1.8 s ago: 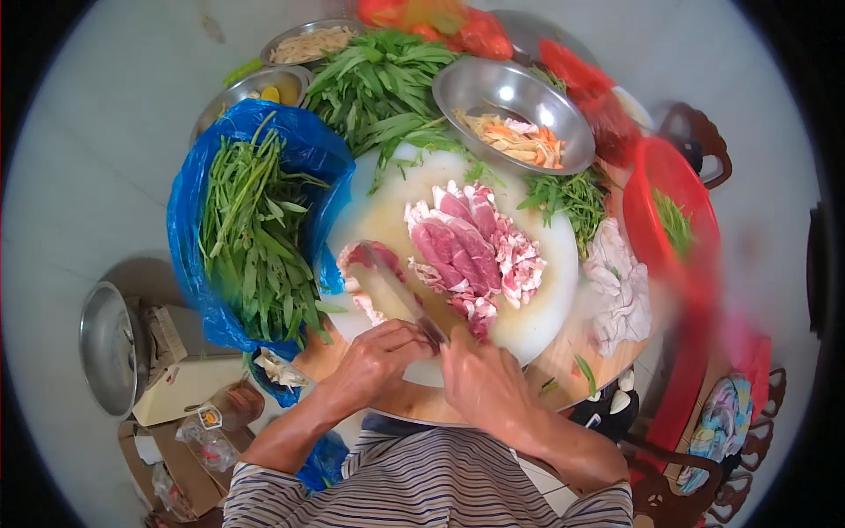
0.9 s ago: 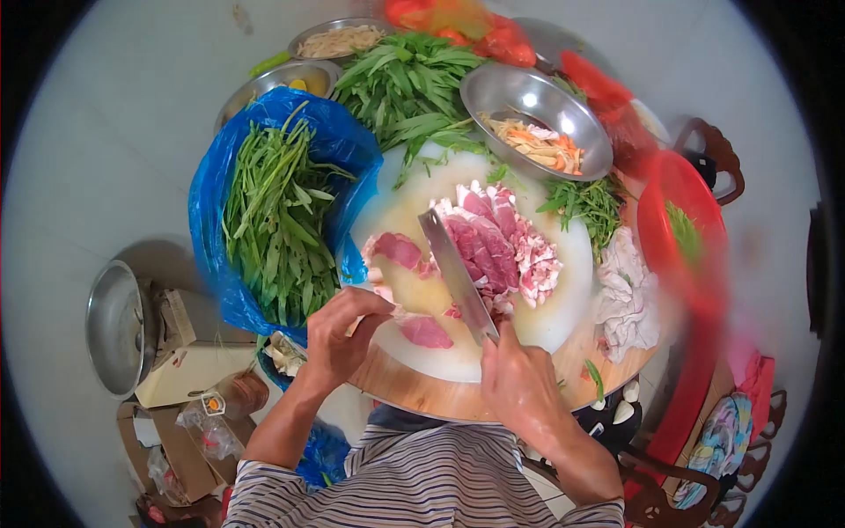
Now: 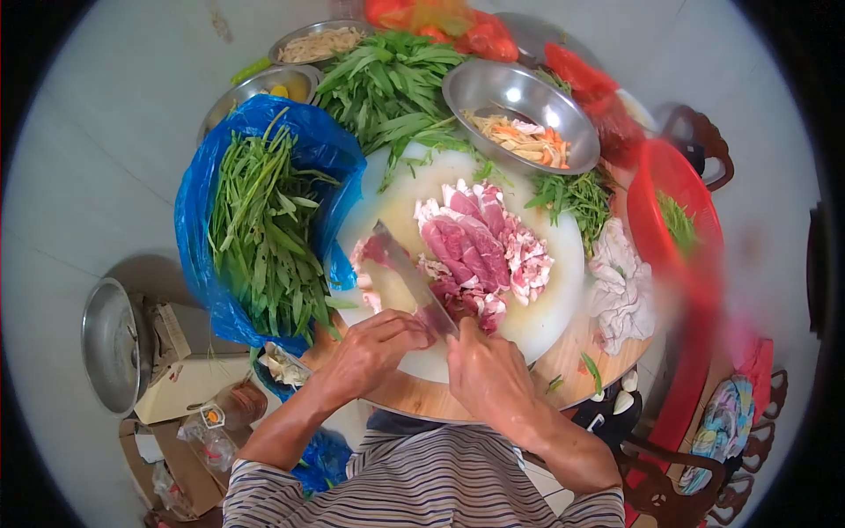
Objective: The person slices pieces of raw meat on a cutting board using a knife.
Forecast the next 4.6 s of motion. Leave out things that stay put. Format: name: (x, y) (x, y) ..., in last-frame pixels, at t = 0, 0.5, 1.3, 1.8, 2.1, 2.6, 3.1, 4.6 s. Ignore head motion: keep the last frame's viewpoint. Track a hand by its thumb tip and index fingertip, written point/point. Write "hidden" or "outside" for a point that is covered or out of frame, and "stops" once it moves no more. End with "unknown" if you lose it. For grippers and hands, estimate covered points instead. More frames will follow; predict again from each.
steel cleaver: (415, 280) (424, 330) (426, 339) (411, 320) (410, 321) (412, 331) (396, 302) (470, 323)
small slice of raw pork: (424, 329) (419, 330) (413, 335) stops
left hand: (407, 351)/(424, 339) (402, 355)/(421, 339) (394, 352)/(415, 335) (394, 351)/(415, 339) (392, 352)/(412, 340) (391, 352)/(407, 339) (393, 353)/(409, 344) (421, 338)/(431, 322)
right hand: (450, 343)/(465, 344) (472, 401)/(480, 386) (482, 407)/(487, 400) (473, 395)/(481, 385) (453, 385)/(471, 386) (460, 397)/(475, 395) (439, 359)/(456, 355) (508, 376)/(519, 376)

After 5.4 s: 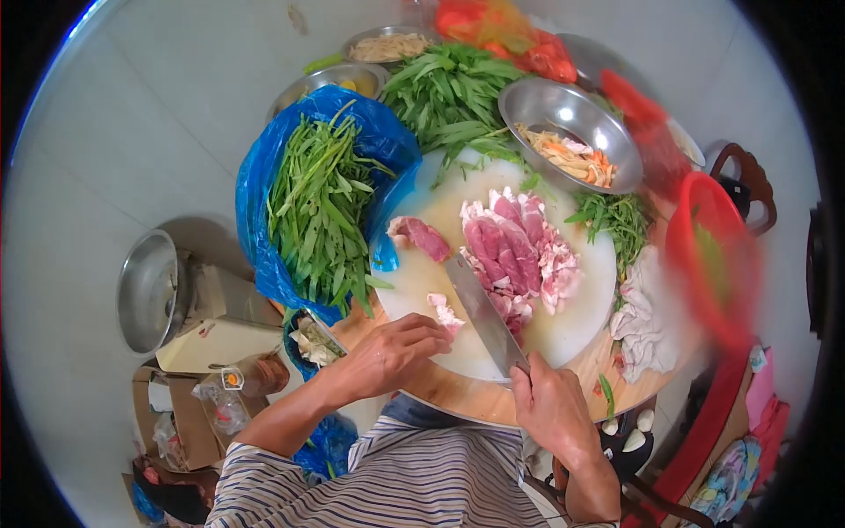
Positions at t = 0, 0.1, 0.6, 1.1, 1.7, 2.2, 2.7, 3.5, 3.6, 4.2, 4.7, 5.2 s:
steel cleaver: (485, 314) (481, 313) (459, 311) (465, 327) (431, 289) (438, 276) (451, 318) (451, 306) (447, 302) (434, 282) (466, 302) (450, 321)
left hand: (425, 353)/(447, 344) (420, 355)/(439, 348) (439, 337)/(447, 323) (437, 338)/(445, 328) (439, 338)/(441, 327) (438, 341)/(445, 330) (435, 335)/(442, 332) (435, 340)/(445, 332) (433, 334)/(443, 324) (434, 341)/(440, 330) (429, 335)/(433, 325) (419, 359)/(444, 341)
right hand: (514, 373)/(529, 376) (512, 375)/(526, 376) (495, 370)/(508, 366) (505, 392)/(519, 394) (481, 359)/(486, 352) (480, 337)/(487, 336) (491, 383)/(502, 379) (501, 376)/(507, 365) (498, 369)/(505, 359) (475, 343)/(482, 336) (502, 366)/(514, 372) (487, 381)/(498, 383)

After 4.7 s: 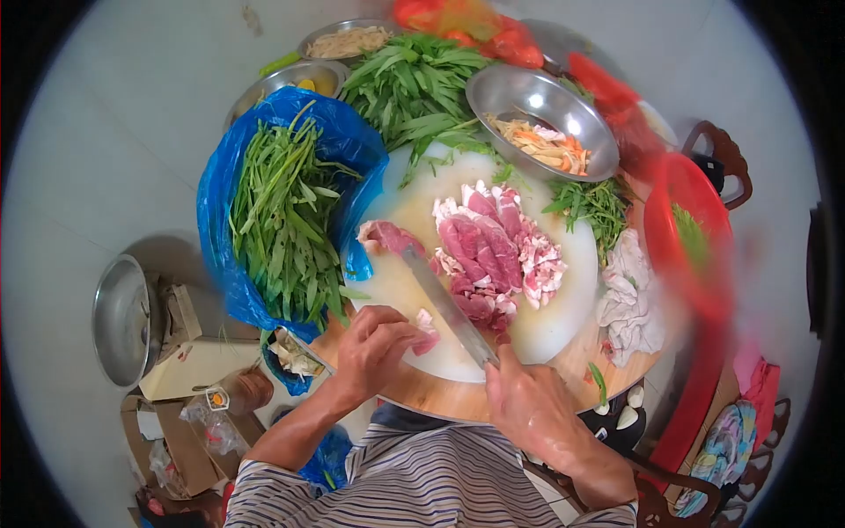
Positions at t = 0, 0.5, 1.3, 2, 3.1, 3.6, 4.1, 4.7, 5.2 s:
steel cleaver: (449, 308) (434, 328) (425, 326) (411, 305) (426, 347) (422, 321) (458, 358) (459, 379) (466, 379)
heap of chopped pork bits: (485, 306) (485, 306) (485, 306) (485, 306) (485, 306) (485, 306) (483, 321) (493, 323) (498, 319)
left hand: (412, 343)/(416, 334) (405, 369)/(429, 349) (410, 368)/(426, 349) (407, 373)/(426, 351) (398, 370)/(421, 355) (403, 366)/(415, 355) (425, 332)/(440, 310) (473, 359)/(508, 349) (495, 358)/(520, 342)
right hand: (492, 371)/(505, 375) (478, 386)/(490, 387) (478, 390)/(488, 381) (452, 359)/(459, 350) (481, 408)/(489, 403) (469, 381)/(483, 375) (528, 389)/(535, 384) (535, 386)/(541, 384) (544, 390)/(552, 389)

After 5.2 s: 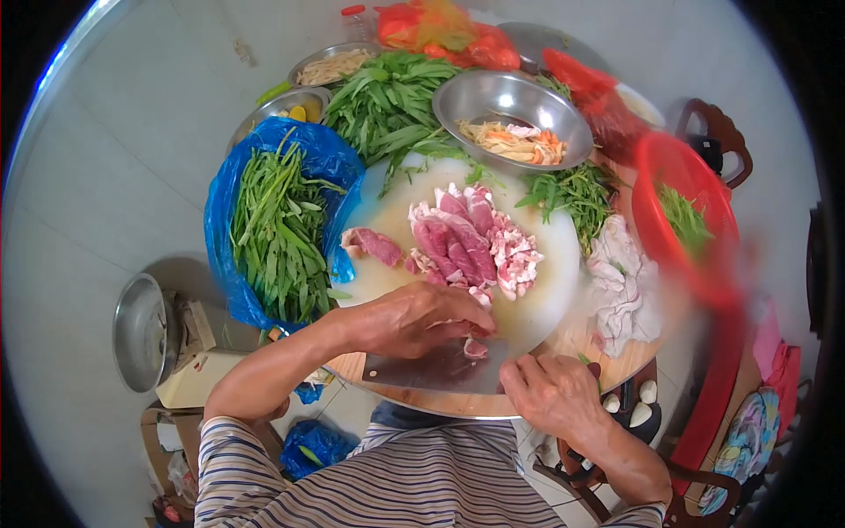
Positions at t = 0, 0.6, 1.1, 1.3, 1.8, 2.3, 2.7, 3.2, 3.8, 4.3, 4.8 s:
steel cleaver: (436, 367) (455, 375) (534, 292) (536, 295) (570, 290) (561, 314) (545, 305) (551, 305) (513, 317) (473, 363) (456, 316)
long slice of raw pork: (430, 242) (430, 242) (430, 242) (430, 242) (430, 242) (430, 242) (430, 242) (429, 242) (420, 239) (392, 271) (377, 259)
left hand: (459, 345)/(485, 329) (388, 317)/(398, 299) (415, 344)/(419, 323) (437, 337)/(447, 317) (464, 275)/(458, 269) (427, 274)/(429, 263) (420, 268)/(421, 248) (420, 262)/(424, 221) (409, 234)/(411, 220) (391, 270)/(396, 256) (362, 259)/(371, 267)
right hand: (517, 379)/(523, 377) (535, 391)/(537, 383) (563, 363)/(573, 367) (562, 363)/(572, 368) (575, 359)/(584, 367) (577, 378)/(586, 386) (563, 371)/(577, 385) (567, 368)/(578, 380) (547, 376)/(563, 389) (517, 402)/(536, 401) (502, 367)/(517, 368)

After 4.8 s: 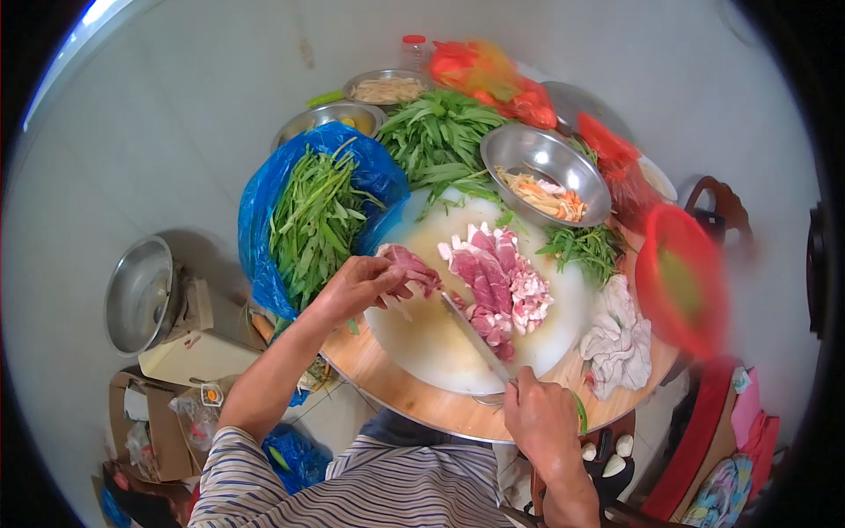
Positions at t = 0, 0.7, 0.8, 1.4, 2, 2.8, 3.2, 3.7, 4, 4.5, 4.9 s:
steel cleaver: (475, 338) (484, 335) (483, 339) (465, 335) (477, 336) (475, 337) (468, 360) (442, 302) (458, 322) (465, 357) (435, 319)
long slice of raw pork: (412, 275) (418, 306) (416, 309) (414, 305) (433, 347) (445, 345) stops
left hand: (400, 272)/(404, 282) (409, 305)/(418, 305) (408, 309)/(415, 304) (411, 297)/(415, 290) (398, 375)/(429, 354) (421, 380)/(449, 358) (428, 369)/(454, 350) stops
right hand: (510, 389)/(522, 392) (512, 393)/(525, 401) (511, 397)/(523, 403) (492, 384)/(503, 387) (506, 388)/(521, 396) (509, 390)/(521, 394) (510, 416)/(515, 410) (482, 357)/(486, 350) (493, 374)/(502, 369) (508, 410)/(513, 407) (481, 380)/(483, 365)

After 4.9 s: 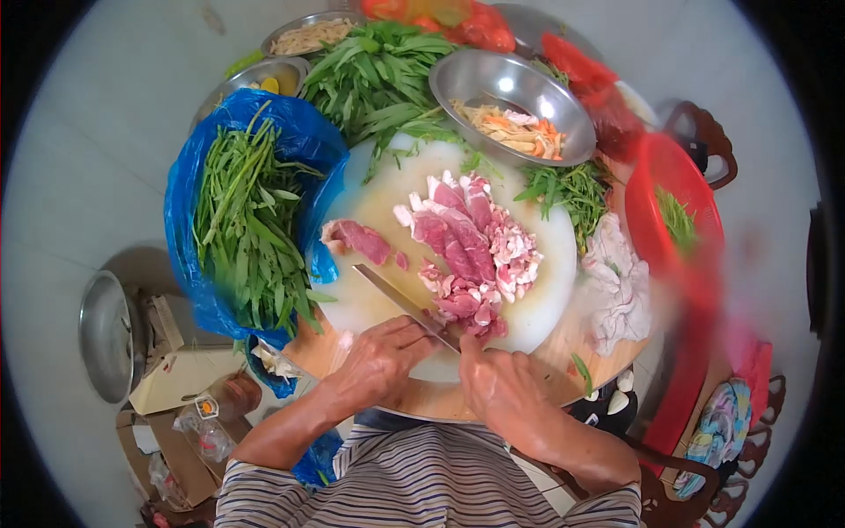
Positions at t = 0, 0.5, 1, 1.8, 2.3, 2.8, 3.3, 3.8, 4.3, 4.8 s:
steel cleaver: (405, 306) (430, 318) (413, 317) (431, 334) (420, 327) (392, 290) (414, 329) (424, 341) (395, 298) (377, 292)
left hand: (409, 363)/(437, 337) (410, 363)/(435, 339) (408, 363)/(437, 335) (407, 367)/(434, 342) (405, 367)/(434, 339) (407, 368)/(431, 342) (403, 368)/(425, 341) (399, 371)/(420, 343) stops
right hand: (472, 371)/(472, 352) (493, 382)/(500, 367) (480, 382)/(483, 365) (494, 399)/(499, 381) (484, 388)/(493, 378) (453, 350)/(461, 341) (479, 392)/(483, 376) (484, 403)/(492, 385) (452, 355)/(462, 347) (435, 348)/(442, 339)

